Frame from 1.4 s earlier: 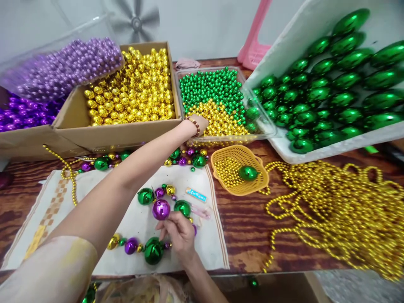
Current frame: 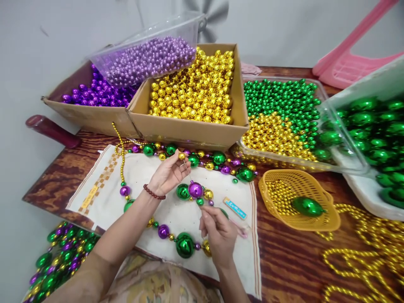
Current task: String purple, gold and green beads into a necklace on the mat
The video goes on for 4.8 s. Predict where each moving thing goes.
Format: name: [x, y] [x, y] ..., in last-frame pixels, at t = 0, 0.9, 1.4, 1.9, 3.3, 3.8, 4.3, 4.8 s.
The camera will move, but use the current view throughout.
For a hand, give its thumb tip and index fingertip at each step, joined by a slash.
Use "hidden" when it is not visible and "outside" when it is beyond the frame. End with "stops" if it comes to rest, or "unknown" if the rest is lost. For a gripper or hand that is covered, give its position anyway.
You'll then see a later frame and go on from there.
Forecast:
long beading needle: [193, 183] [195, 169] [274, 153] [326, 152] [282, 150] [293, 176] [223, 161] [216, 165]
small green bead: [200, 201] [196, 194] hidden hidden [163, 170] [174, 173] stops
medium purple bead: [196, 191] [196, 184] hidden hidden [159, 169] [168, 170] stops
small gold bead: [182, 157] [196, 172] [260, 158] hidden hidden [160, 171] stops
left hand: [183, 150]/[185, 155] [200, 164]/[201, 169] [258, 161]/[251, 174] [246, 165]/[241, 173] [159, 165]/[160, 166] [156, 171]/[157, 171] [253, 192]/[262, 191] [320, 221]/[327, 208]
right hand: [204, 211]/[199, 210] [196, 198]/[195, 202] [270, 154]/[270, 157] [304, 149]/[287, 153] [248, 174]/[246, 171] [257, 184]/[251, 184] [219, 189]/[211, 187] [214, 187]/[212, 183]

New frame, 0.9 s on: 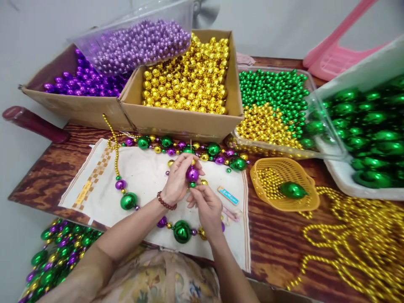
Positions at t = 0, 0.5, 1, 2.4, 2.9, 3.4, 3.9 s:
long beading needle: [192, 160] [269, 140] [318, 137] [276, 137] [284, 162] [219, 152] [212, 156]
small green bead: [193, 184] hidden hidden [159, 162] [171, 166] stops
medium purple bead: [193, 174] hidden hidden [156, 162] [165, 162] stops
small gold bead: [193, 162] [256, 145] hidden hidden [156, 164] stops
left hand: [197, 154]/[198, 159] [254, 148]/[247, 161] [243, 153]/[238, 160] [155, 158]/[156, 158] [152, 164]/[154, 164] [247, 179]/[255, 177] [304, 202]/[310, 191]
right hand: [193, 188]/[192, 192] [265, 141]/[265, 144] [298, 134]/[281, 140] [244, 162]/[242, 159] [252, 171]/[245, 171] [214, 178]/[207, 176] [209, 177]/[208, 173]

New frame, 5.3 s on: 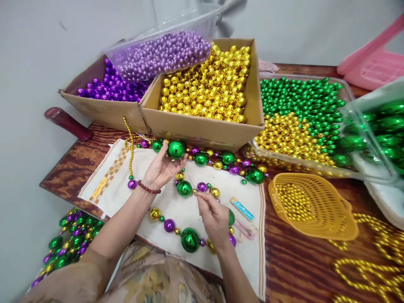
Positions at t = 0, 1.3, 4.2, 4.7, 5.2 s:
long beading needle: [188, 177] [199, 182] hidden hidden [199, 171]
large green bead: [176, 150] [197, 182] hidden hidden [202, 187]
handful of small lilac beads: hidden hidden hidden [175, 34] outside
left hand: [169, 140]/[177, 144] [193, 178]/[198, 168] unknown

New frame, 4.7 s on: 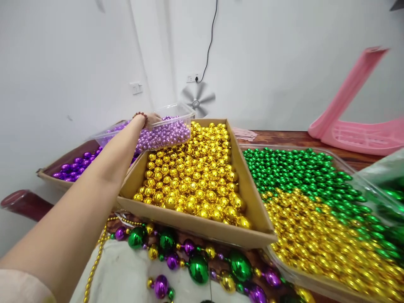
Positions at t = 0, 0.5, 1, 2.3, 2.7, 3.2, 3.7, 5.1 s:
handful of small lilac beads: [156, 123] [158, 107] outside outside stops
left hand: [164, 120]/[162, 121] [168, 103]/[171, 110] outside [169, 291]/[175, 290] [156, 288]/[161, 283] outside/[161, 284] outside outside

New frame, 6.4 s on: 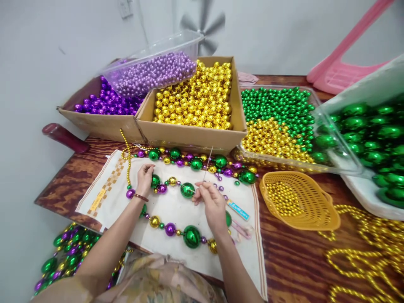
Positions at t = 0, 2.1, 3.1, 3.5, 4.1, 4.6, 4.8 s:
long beading needle: [208, 166] hidden [173, 194] [173, 195] [173, 189] [182, 192] hidden
medium gold bead: hidden hidden [158, 163] [159, 165] [166, 172] [182, 191] [176, 187]
right hand: [200, 186]/[197, 186] [187, 204]/[180, 197] [179, 206]/[172, 206] [177, 206]/[172, 206] [176, 200]/[171, 201] [180, 200]/[177, 202] [179, 199]/[176, 204]

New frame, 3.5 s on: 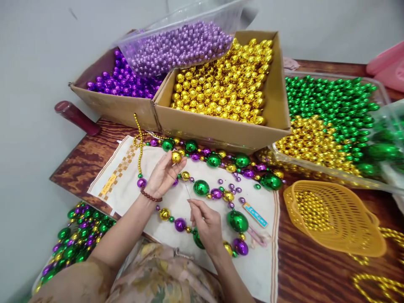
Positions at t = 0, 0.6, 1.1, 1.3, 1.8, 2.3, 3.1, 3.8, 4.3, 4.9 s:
long beading needle: [187, 191] [188, 185] [198, 189] hidden hidden hidden hidden [184, 174] [180, 177] [183, 170]
medium gold bead: [176, 157] [185, 167] [199, 190] [191, 183] [189, 187] [186, 191] [187, 187] [190, 190] [186, 189] [184, 175]
small green bead: hidden hidden hidden hidden hidden hidden hidden [168, 152] [167, 152] [178, 161]
left hand: [172, 150]/[176, 152] [183, 164]/[184, 161] [196, 186]/[199, 181] [219, 181]/[223, 176] [258, 183]/[251, 185] [304, 109]/[303, 110] [355, 125]/[355, 124] [168, 149]/[171, 146] [166, 151]/[171, 145] [176, 159]/[181, 156]
right hand: [192, 203]/[185, 202] [192, 197]/[185, 197] [196, 198]/[192, 199] [194, 196]/[190, 201] [191, 201]/[186, 202] [191, 205]/[187, 207] [190, 200]/[185, 201] [194, 202]/[189, 204] [191, 201]/[186, 202] [190, 187]/[190, 176]

